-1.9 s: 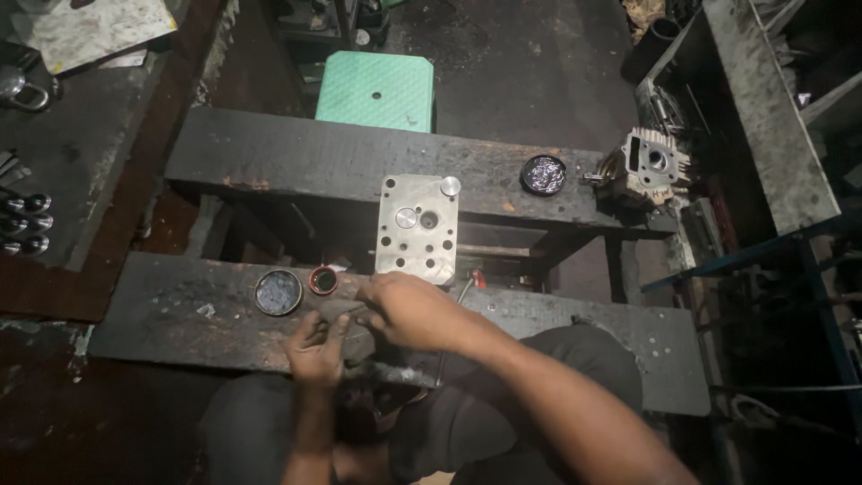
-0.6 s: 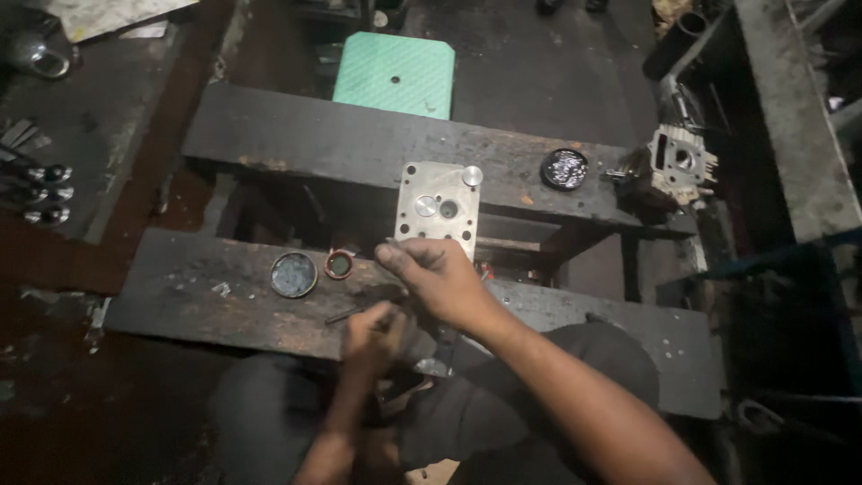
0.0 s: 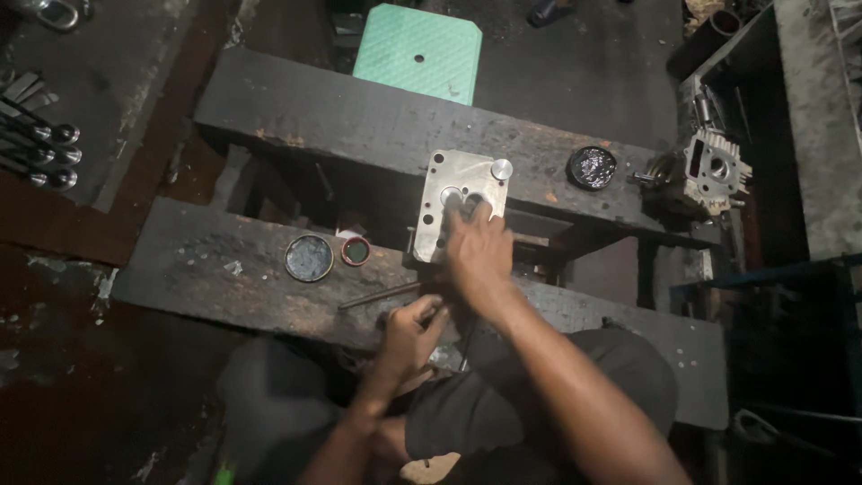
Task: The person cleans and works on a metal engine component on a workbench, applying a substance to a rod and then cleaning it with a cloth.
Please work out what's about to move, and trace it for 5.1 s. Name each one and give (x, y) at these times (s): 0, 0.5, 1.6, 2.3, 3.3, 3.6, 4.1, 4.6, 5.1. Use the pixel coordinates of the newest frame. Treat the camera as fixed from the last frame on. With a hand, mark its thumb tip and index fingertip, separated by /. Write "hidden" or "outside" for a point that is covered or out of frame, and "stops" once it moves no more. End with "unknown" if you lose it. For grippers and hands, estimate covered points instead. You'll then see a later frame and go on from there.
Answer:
dark lapping stick with orange suction cup: (379, 295) (379, 295) (376, 306) (362, 303) (366, 308) (381, 322) (374, 337) (391, 321) (340, 301)
dirty grey cloth: (439, 337) (441, 332) (437, 322) (421, 314) (417, 328) (427, 343) (424, 340) (445, 340) (406, 331)
left hand: (447, 312)/(443, 303) (452, 310)/(450, 301) (428, 304)/(420, 288) (382, 299)/(377, 283) (389, 313)/(378, 306) (393, 320)/(386, 313) (376, 331)/(376, 333) (391, 320)/(389, 309) (326, 287)/(348, 272)
right hand: (445, 259)/(456, 206) (469, 241)/(457, 214) (431, 284)/(421, 275) (438, 321)/(400, 291) (433, 327)/(394, 310) (427, 320)/(403, 300) (436, 325)/(397, 310) (417, 302)/(419, 295) (413, 327)/(380, 289)

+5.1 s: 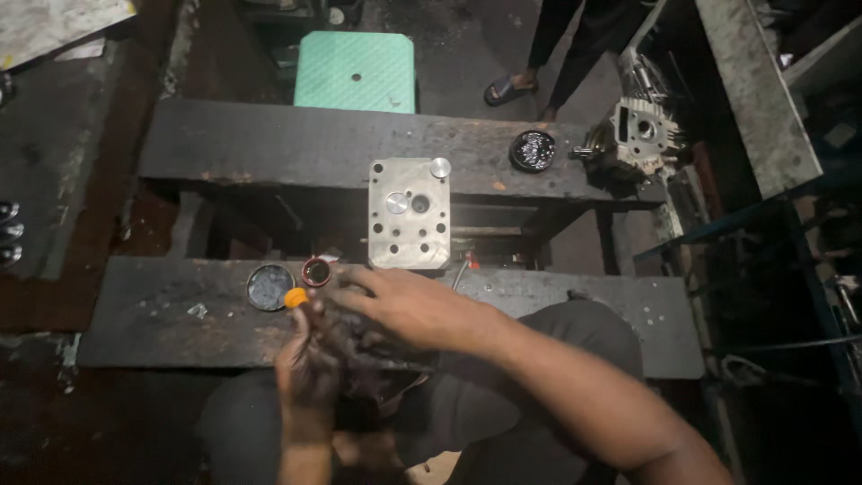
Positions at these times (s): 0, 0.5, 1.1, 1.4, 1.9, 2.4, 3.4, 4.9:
dark lapping stick with orange suction cup: (304, 321) (410, 195) (409, 178) (409, 172) (406, 172) (391, 184) (386, 178) hidden
dirty grey cloth: (370, 337) (384, 325) (402, 324) (403, 320) (397, 330) (403, 327) (401, 331) (401, 314)
left hand: (291, 310)/(310, 291) (435, 349)/(431, 306) (402, 324)/(401, 302) (403, 311)/(400, 299) (436, 322)/(426, 301) (433, 311)/(426, 303) (431, 303)/(418, 297) (343, 135)/(372, 86)
right hand: (377, 332)/(338, 301) (417, 214)/(405, 199) (414, 192)/(411, 183) (415, 188)/(413, 176) (407, 185)/(412, 178) (408, 166)/(401, 154) (416, 151)/(405, 154) (412, 133)/(426, 114)

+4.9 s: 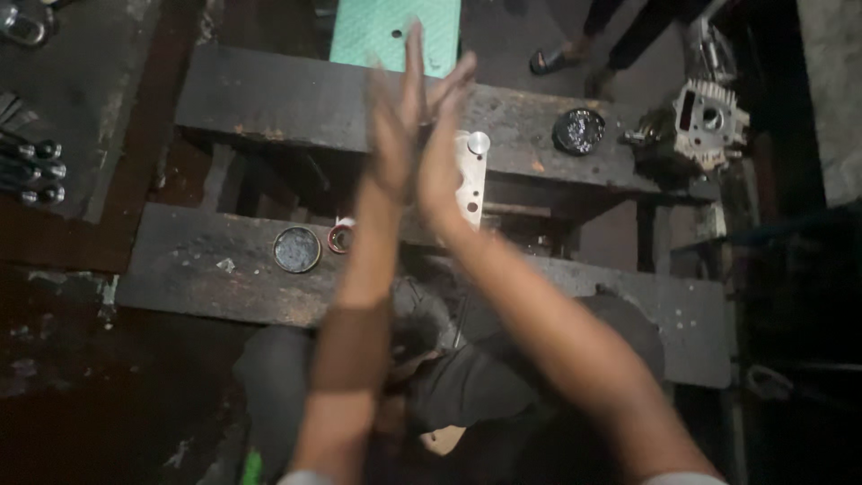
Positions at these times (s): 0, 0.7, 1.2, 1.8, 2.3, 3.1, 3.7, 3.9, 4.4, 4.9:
dark lapping stick with orange suction cup: hidden (447, 154) (423, 158) (424, 160) (418, 154) (454, 147) (449, 150) (447, 151) (419, 141) (429, 149)
left hand: (383, 105)/(417, 50) (486, 197)/(440, 113) (421, 249)/(404, 174) (271, 255)/(293, 223) (384, 200)/(383, 154) (463, 224)/(443, 141) (353, 64)/(391, 29) (435, 183)/(432, 123) (370, 140)/(384, 82) (383, 239)/(375, 201)
right hand: (455, 106)/(470, 84) (521, 40)/(531, 30) (521, 31)/(504, 12) (405, 69)/(427, 120) (478, 32)/(412, 48) (525, 60)/(525, 53) (428, 142)/(437, 119) (509, 70)/(513, 61) (475, 80)/(485, 64) unknown

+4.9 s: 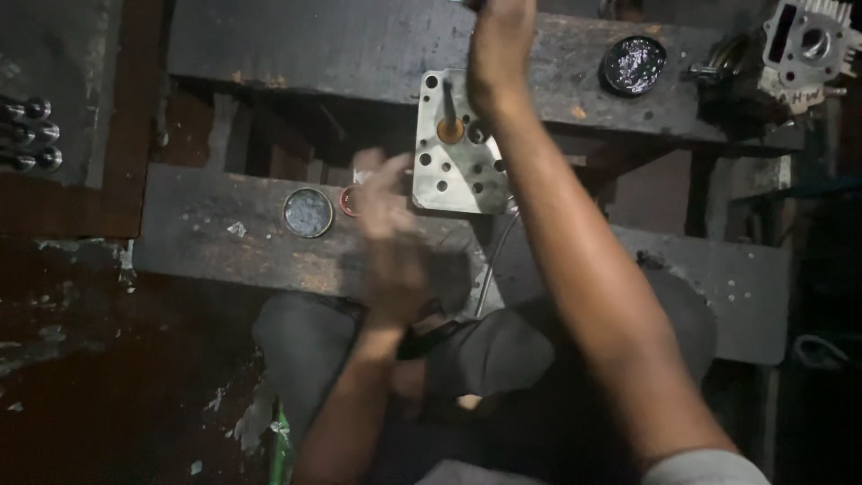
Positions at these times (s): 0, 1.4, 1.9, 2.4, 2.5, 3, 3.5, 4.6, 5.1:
dark lapping stick with orange suction cup: (448, 105) (451, 114) (449, 115) (454, 114) (455, 113) (458, 111) (457, 110) (456, 113) (452, 127)
left hand: (396, 217)/(388, 169) (381, 242)/(356, 198) (381, 240)/(355, 195) (458, 210)/(427, 154) (460, 206)/(435, 147) (439, 186)/(409, 149) (456, 283)/(456, 273) (443, 197)/(417, 179) (456, 280)/(453, 267)

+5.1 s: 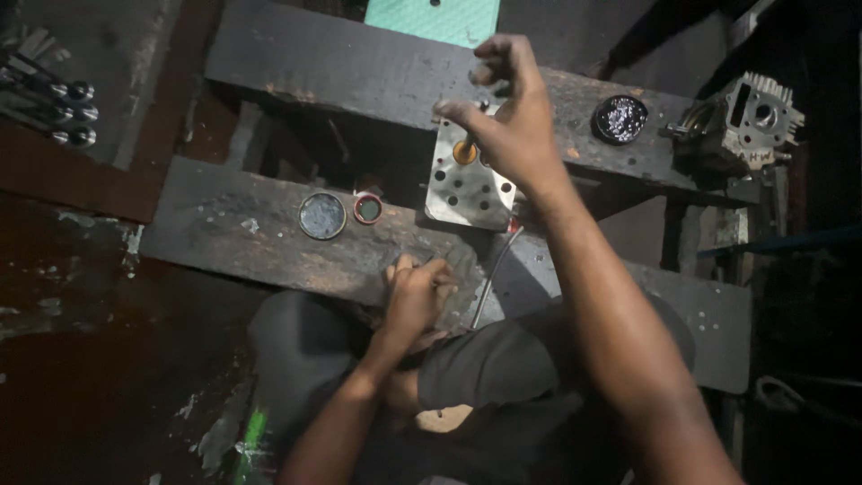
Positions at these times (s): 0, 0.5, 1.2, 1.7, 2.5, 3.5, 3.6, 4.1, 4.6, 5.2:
dark lapping stick with orange suction cup: (474, 131) (478, 125) (505, 132) (500, 129) (493, 125) hidden hidden (466, 119) stops
left hand: (452, 287)/(450, 274) (456, 293)/(444, 281) (474, 156)/(483, 80) (432, 91)/(460, 31) (466, 188)/(460, 110) (418, 55)/(448, 8) (413, 25)/outside (367, 229)/(324, 199) (337, 255)/(308, 212) (336, 251)/(315, 213)
right hand: (450, 88)/(477, 73) (480, 31)/(483, 100) (577, 32)/(583, 19) (521, 60)/(528, 33) (554, 21)/(539, 9) (500, 81)/(504, 62) (460, 120)/(472, 94) (495, 50)/(483, 40) (564, 43)/(541, 40) (476, 98)/(472, 63)

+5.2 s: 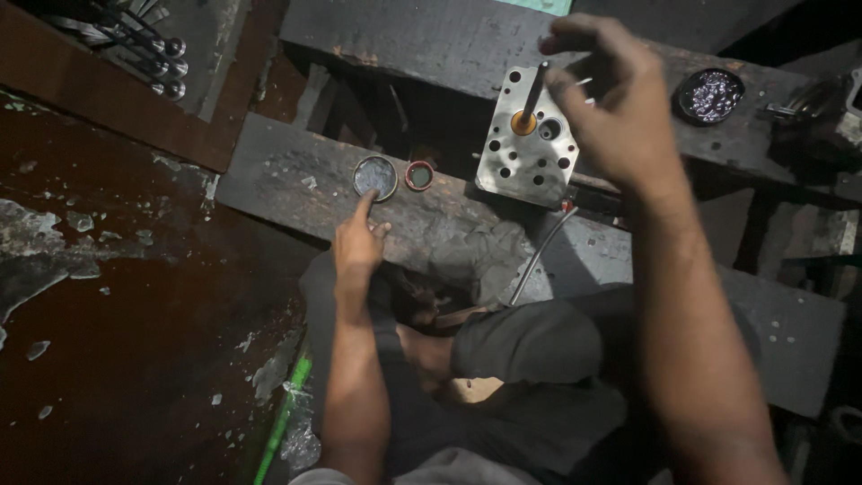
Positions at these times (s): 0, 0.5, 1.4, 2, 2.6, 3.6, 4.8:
dark lapping stick with orange suction cup: (533, 94) (539, 103) (544, 98) (529, 99) (539, 96) (547, 107) (549, 98)
dirty grey cloth: (481, 253) (481, 253) (481, 253) (481, 253) (481, 253) (490, 256) (507, 261)
left hand: (388, 226)/(373, 188) (477, 183)/(486, 137) (493, 161)/(508, 117) (492, 154)/(501, 114) (480, 208)/(489, 170) (506, 281)/(500, 269) (566, 161)/(540, 67)
right hand: (549, 71)/(549, 34) (544, 83)/(555, 26) (559, 55)/(554, 42) (524, 77)/(544, 66) (525, 68)/(549, 57) outside/(579, 67) (647, 4)/(629, 5)

